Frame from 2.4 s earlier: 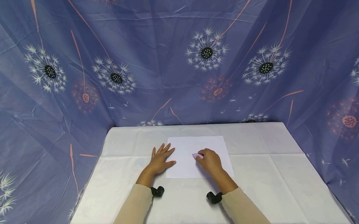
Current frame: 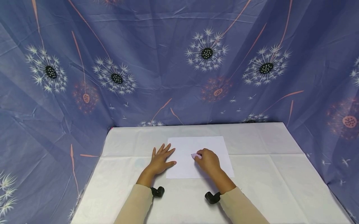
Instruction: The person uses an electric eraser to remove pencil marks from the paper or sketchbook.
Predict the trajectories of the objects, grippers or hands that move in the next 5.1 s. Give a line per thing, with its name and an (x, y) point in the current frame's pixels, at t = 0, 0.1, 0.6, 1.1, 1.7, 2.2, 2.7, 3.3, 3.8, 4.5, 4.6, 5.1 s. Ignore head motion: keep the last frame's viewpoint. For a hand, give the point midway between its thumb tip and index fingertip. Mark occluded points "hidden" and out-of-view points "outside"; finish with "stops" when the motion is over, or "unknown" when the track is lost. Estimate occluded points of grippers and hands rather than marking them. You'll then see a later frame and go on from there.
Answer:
lilac electric eraser: (196, 156) (197, 156) (195, 157) (194, 157) (195, 157) (194, 157) (191, 158) (189, 158) (188, 158) (188, 158) (189, 157) (186, 159)
right hand: (198, 156) (198, 156) (197, 157) (196, 157) (196, 157) (195, 157) (193, 158) (191, 158) (190, 158) stops

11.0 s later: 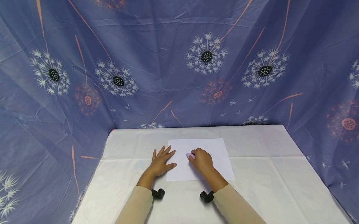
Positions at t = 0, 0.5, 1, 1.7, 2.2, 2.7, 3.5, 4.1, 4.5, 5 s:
right hand: (192, 156) (194, 155) (194, 155) (193, 156) (193, 156) (194, 156) (197, 153) stops

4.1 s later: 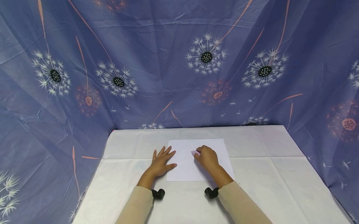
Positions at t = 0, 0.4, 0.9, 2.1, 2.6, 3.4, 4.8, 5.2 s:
lilac electric eraser: (196, 153) (197, 152) (197, 152) (196, 151) (193, 152) (194, 152) (191, 153) (187, 153)
right hand: (198, 153) (199, 153) (198, 152) (198, 152) (196, 152) (196, 152) (193, 153) (190, 154)

